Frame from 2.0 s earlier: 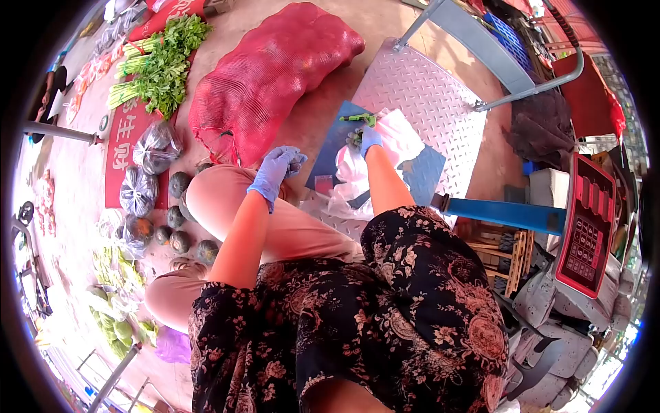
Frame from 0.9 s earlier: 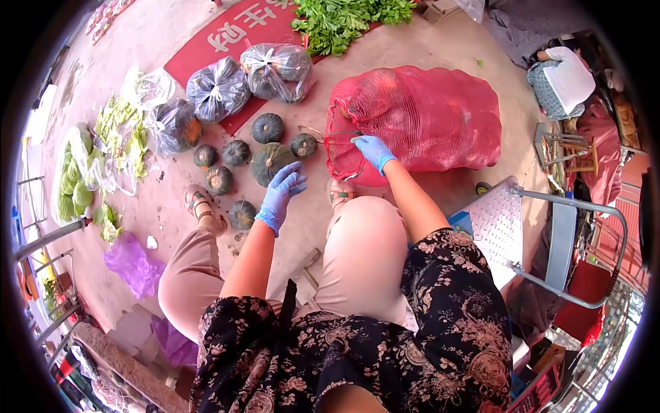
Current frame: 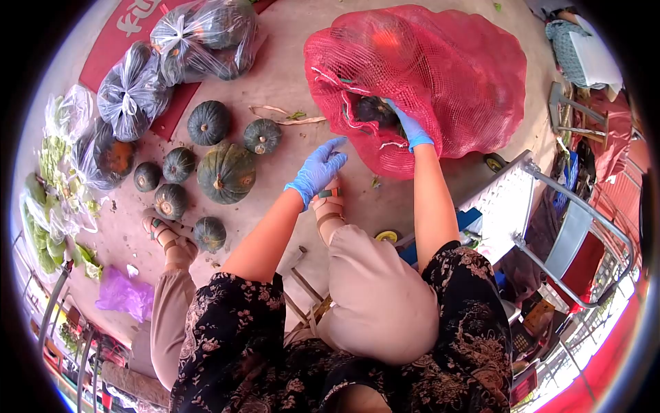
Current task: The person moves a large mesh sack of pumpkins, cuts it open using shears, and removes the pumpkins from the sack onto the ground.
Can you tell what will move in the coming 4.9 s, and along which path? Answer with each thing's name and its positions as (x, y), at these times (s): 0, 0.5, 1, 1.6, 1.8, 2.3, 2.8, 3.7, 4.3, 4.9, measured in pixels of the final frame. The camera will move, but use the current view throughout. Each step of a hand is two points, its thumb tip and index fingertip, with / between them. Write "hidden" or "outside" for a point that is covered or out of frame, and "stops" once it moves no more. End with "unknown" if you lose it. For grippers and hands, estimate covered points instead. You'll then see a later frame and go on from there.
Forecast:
red mesh sack: (418, 85) (397, 86) (397, 86) (397, 86) (397, 86) (397, 86) (393, 87) (400, 89) (388, 80) (388, 80)
small dark green pumpkin with a curved stem: (373, 110) (324, 149) (168, 185) (180, 187) (212, 204) stops
small green pumpkin with pale streaks: hidden hidden (369, 106) (326, 125) (314, 142) (248, 139) (218, 150) stops
large dark pumpkin with an orange patch and stem: hidden hidden hidden hidden hidden hidden hidden (327, 123) (300, 153) (174, 183)
large olive-green pumpkin with a stem: (226, 172) (226, 172) (226, 172) (226, 172) (226, 172) (241, 186) (257, 183) stops
left hand: (344, 158)/(344, 141) (317, 151)/(318, 138) (157, 197)/(158, 185) (182, 204)/(191, 195) (197, 191)/(204, 188) (238, 190)/(237, 170) (286, 198)/(291, 192) (306, 139)/(299, 127) (237, 157)/(271, 144) (128, 202)/(131, 189)
right hand: (392, 98)/(403, 88) (344, 135)/(331, 136) (357, 108)/(371, 104) (336, 117)/(325, 117) (324, 131)/(308, 134) (240, 140)/(254, 125) (352, 107)/(348, 111) (341, 88)/(341, 81) (286, 132)/(286, 99) (154, 196)/(159, 156)

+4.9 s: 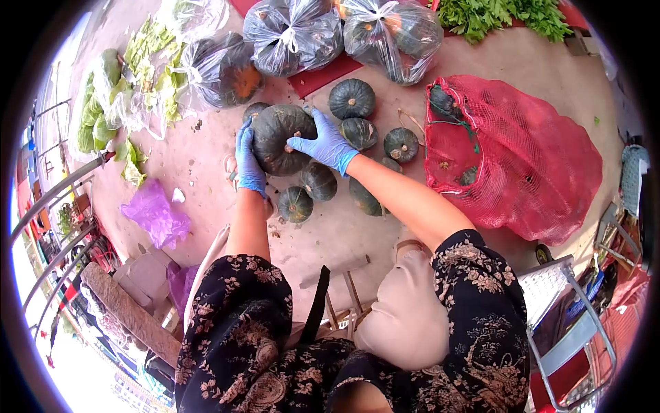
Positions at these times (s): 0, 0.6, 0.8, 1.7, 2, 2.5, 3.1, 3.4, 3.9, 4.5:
red mesh sack: (513, 155) (513, 155) (519, 159) (519, 159) (519, 159) (530, 163) (531, 164) (531, 160) (527, 153) (524, 154)
large dark pumpkin with an orange patch and stem: (284, 139) (269, 135) stops
small dark pumpkin with an orange side: (443, 101) (443, 101) (444, 103) (406, 146) (326, 99) (308, 81) stops
left hand: (247, 130)/(252, 120) (294, 115)/(287, 95) (417, 158)/(428, 144) (413, 141)/(406, 133) (328, 89)/(328, 91) (379, 123)/(370, 101) (442, 183)/(447, 169) (457, 179)/(466, 163) (478, 156)/(491, 135) (475, 149)/(477, 135)
right hand: (290, 143)/(310, 108) (456, 133)/(456, 130) (460, 105)/(468, 99) (428, 156)/(420, 149) (437, 154)/(442, 148) (513, 158)/(525, 156) (513, 159)/(525, 156) (510, 151)/(524, 147) (522, 126)/(533, 121) (517, 126)/(529, 118)

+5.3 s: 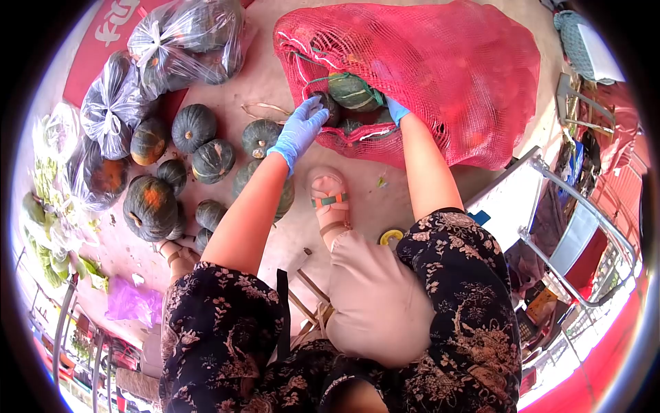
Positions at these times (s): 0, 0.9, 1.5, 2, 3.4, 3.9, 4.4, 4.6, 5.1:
red mesh sack: (415, 83) (413, 81) (406, 83) (386, 83) (431, 82) (421, 82) (418, 73) (416, 74) (409, 75)
large striped green pumpkin: (355, 91) (316, 83) (329, 146) (177, 163) (169, 166) stops
large gray-green pumpkin with a yellow patch: hidden hidden hidden hidden (363, 96) (371, 89) (370, 93) (368, 113) (333, 145)
left hand: (328, 112)/(318, 98) (310, 99)/(298, 88) (331, 130)/(315, 116) (152, 160)/(143, 153) (335, 97)/(324, 76) (344, 116)/(329, 80) (342, 118)/(320, 92) (334, 116)/(315, 96) (291, 135)/(291, 123)
right hand: (386, 75)/(410, 59) (356, 65)/(366, 48) (344, 132)/(351, 119) (178, 170)/(176, 136) (382, 88)/(399, 76) (410, 66)/(410, 59) (418, 66)/(417, 62) (418, 87)/(409, 83) (364, 113)/(343, 112)

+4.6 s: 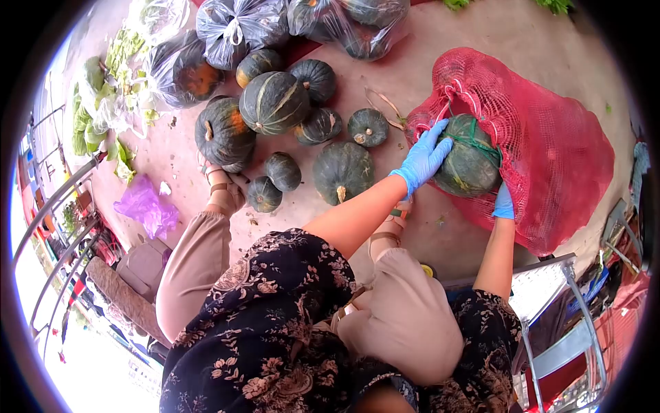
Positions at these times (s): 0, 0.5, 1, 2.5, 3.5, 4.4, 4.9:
red mesh sack: (521, 147) (518, 146) (518, 146) (519, 162) stops
large gray-green pumpkin with a yellow patch: (466, 156) (430, 168) (382, 89) (390, 93) stops
medium dark green pumpkin with a yellow spot: hidden hidden hidden (472, 164) (360, 220) (284, 232) (314, 221)
left hand: (452, 147)/(441, 120) (414, 142)/(411, 131) (380, 68)/(363, 57) (429, 179)/(432, 163) (327, 219)/(324, 206) (255, 233)/(275, 220) (307, 198)/(279, 177)
right hand: (516, 158)/(509, 150) (473, 157)/(455, 147) (426, 81)/(403, 73) (502, 174)/(488, 162) (389, 205)/(372, 189) (290, 249)/(279, 215) (333, 151)/(328, 138)

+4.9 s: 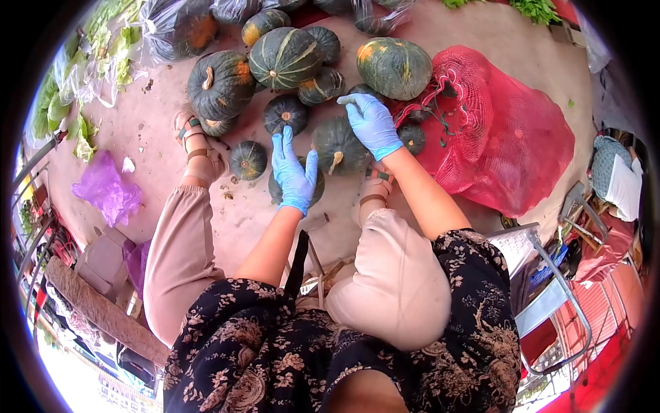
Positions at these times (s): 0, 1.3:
small dark green pumpkin with a curved stem: (286, 115) (262, 354)
left hand: (315, 153)/(287, 129) outside/(237, 386)
right hand: (348, 106)/(344, 94) outside

